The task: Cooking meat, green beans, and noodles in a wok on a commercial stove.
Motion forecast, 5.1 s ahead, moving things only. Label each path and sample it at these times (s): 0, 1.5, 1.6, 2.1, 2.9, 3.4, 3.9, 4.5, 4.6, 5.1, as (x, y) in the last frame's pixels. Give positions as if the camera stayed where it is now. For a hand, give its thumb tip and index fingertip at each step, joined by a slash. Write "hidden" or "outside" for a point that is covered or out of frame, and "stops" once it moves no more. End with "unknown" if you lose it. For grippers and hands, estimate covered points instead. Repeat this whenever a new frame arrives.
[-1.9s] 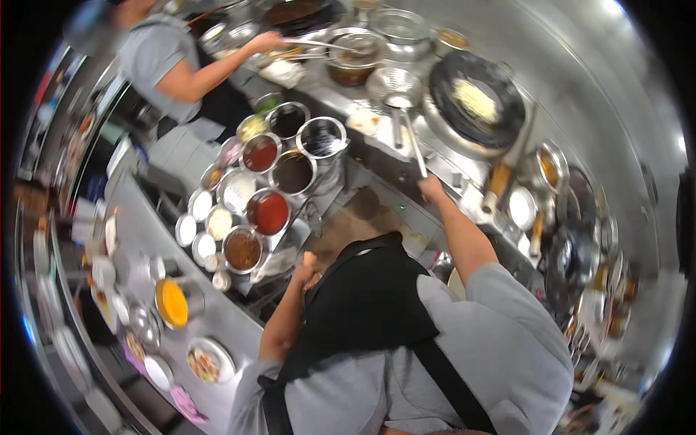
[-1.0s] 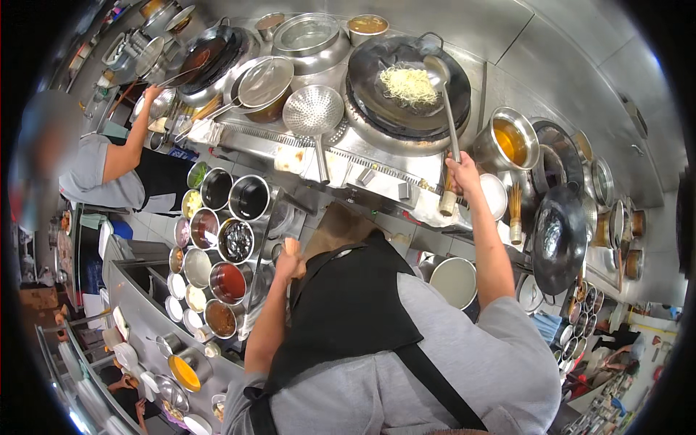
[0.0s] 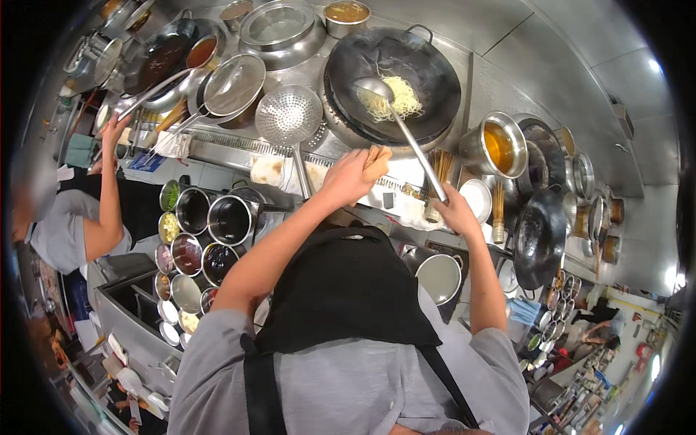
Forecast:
long steel ladle: (400, 124) (411, 120) (409, 130) (413, 109) (401, 121) stops
folded orange cloth: (376, 162) (388, 141) (389, 142) (374, 135) (346, 154) (334, 174) (328, 197) (289, 277) (287, 282) (282, 282)
left hand: (373, 178)/(367, 155) (376, 150)/(379, 140) (376, 150)/(379, 140) (388, 146)/(381, 128) (356, 150)/(362, 153) (344, 162)/(347, 169) (334, 190)/(338, 196) (295, 268)/(295, 271) (293, 273)/(293, 276) (290, 279)/(279, 282)
right hand: (438, 199)/(441, 186) (438, 194)/(438, 189) (436, 195)/(436, 191) (419, 162)/(430, 150) (368, 161)/(372, 144) (376, 237)/(377, 238) (385, 246)/(390, 223) (389, 242)/(393, 220) stops

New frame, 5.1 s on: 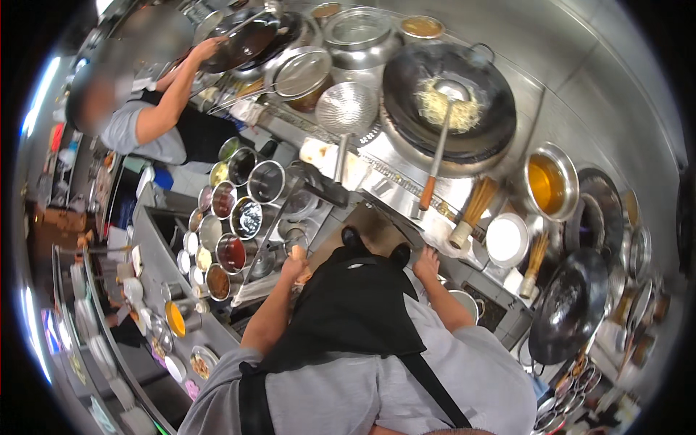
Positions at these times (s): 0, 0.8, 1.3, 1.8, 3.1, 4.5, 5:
long steel ladle: (444, 133) (444, 133) (444, 133) (444, 133) (446, 129) (446, 123) (457, 136)
folded orange cloth: (300, 261) (313, 258) (316, 258) (313, 261) (346, 183) (422, 142) (393, 148)
left hand: (308, 261)/(298, 261) (321, 262)/(316, 260) (323, 263)/(314, 261) (321, 264)/(315, 263) (345, 192)/(351, 173) (414, 157)/(420, 138) (398, 134)/(404, 145)
right hand: (418, 263)/(429, 244) (416, 264)/(428, 243) (416, 265)/(430, 245) (416, 265)/(429, 245) (435, 167)/(437, 171) (454, 181)/(456, 178) (454, 205)/(454, 203)

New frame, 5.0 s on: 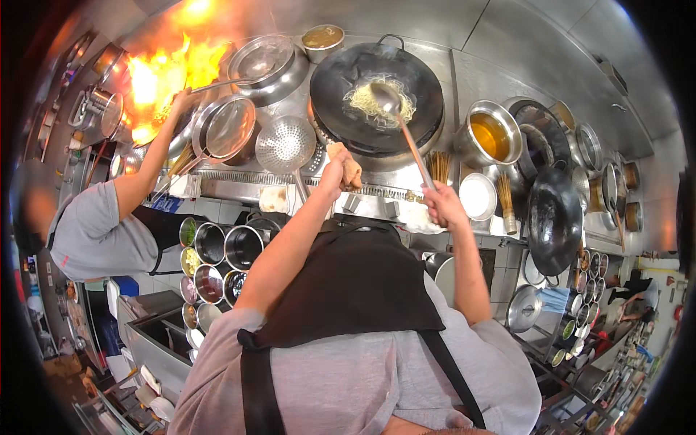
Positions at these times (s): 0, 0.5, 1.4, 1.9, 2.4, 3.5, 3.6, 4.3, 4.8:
long steel ladle: (407, 133) (420, 115) (393, 134) (393, 134) (421, 93) (339, 33) (335, 23) (380, 13) (283, 54)
black wok with loop handles: (376, 96) (380, 97) (373, 102) (385, 99) (379, 107) (344, 114) (344, 111) (381, 97) (376, 97)
folded orange cloth: (346, 165) (368, 151) (352, 154) (362, 150) (354, 164) (318, 212) (324, 211) (359, 144) (324, 191)
bunch of yellow noodles: (378, 101) (371, 98) (384, 105) (384, 105) (368, 109) (287, 144) (281, 146) stops
left hand: (345, 150)/(354, 158) (369, 144)/(369, 143) (355, 146)/(356, 147) (373, 141)/(373, 143) (357, 156)/(359, 158) (313, 197)/(325, 199) (320, 196)/(333, 198) (363, 140)/(363, 141) (330, 183)/(332, 187)
right hand: (424, 191)/(423, 189) (415, 162)/(416, 160) (404, 256)/(406, 237) (405, 250)/(406, 241) (441, 157)/(443, 156) (401, 15)/(395, 4) (403, 1)/outside (429, 57)/(426, 60) (302, 74)/(307, 76)

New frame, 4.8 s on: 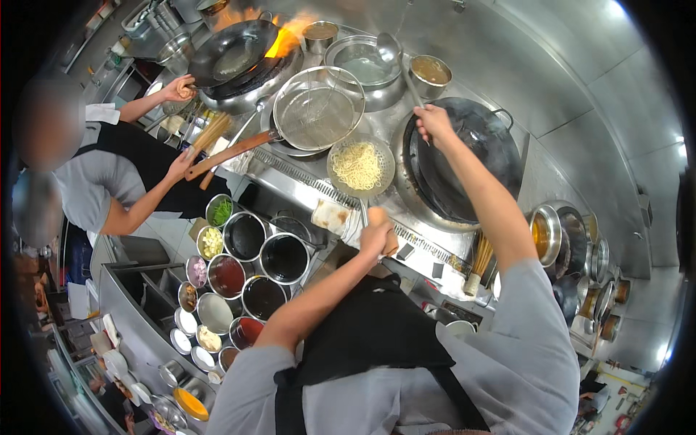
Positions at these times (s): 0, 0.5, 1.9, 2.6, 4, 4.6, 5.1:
long steel ladle: (407, 78) (409, 86) (528, 220) (458, 116) (534, 219) (487, 200) (487, 199)
perforated steel skimmer: (360, 166) (360, 166) (493, 138) (461, 172) (465, 151) (381, 172) (360, 168)
folded orange cloth: (382, 228) (370, 234) (446, 212) (419, 234) (416, 202) (343, 249) (354, 231)
bunch of yellow noodles: (358, 166) (358, 166) (493, 147) (457, 180) (471, 160) (392, 180) (367, 172)
left hand: (392, 225)/(390, 227) (376, 232)/(379, 231) (453, 221)/(450, 211) (430, 240)/(430, 232) (427, 204)/(425, 202) (352, 252)/(355, 247) (363, 230)/(364, 225)
right hand: (415, 108)/(418, 113) (429, 109)/(423, 109) (497, 302)/(502, 289) (469, 165)/(467, 166) (517, 289)/(520, 276) (479, 248)/(486, 238) (479, 246)/(483, 240)

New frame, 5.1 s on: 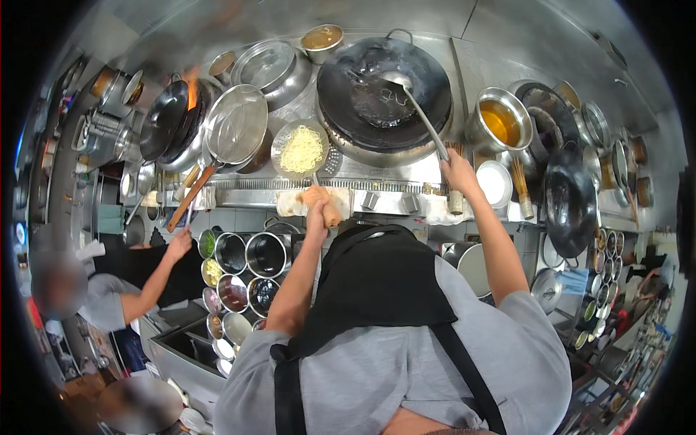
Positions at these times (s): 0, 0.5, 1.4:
long steel ladle: (420, 113) (415, 131) (439, 159)
black wok with loop handles: (384, 91) (386, 92) (403, 79)
folded orange cloth: (320, 203) (367, 142) (355, 113)
left hand: (326, 199)/(328, 195) (370, 133)/(374, 137) (365, 112)/(344, 96)
right hand: (441, 161)/(446, 154) (440, 191)/(446, 187) (474, 237)/(473, 223)

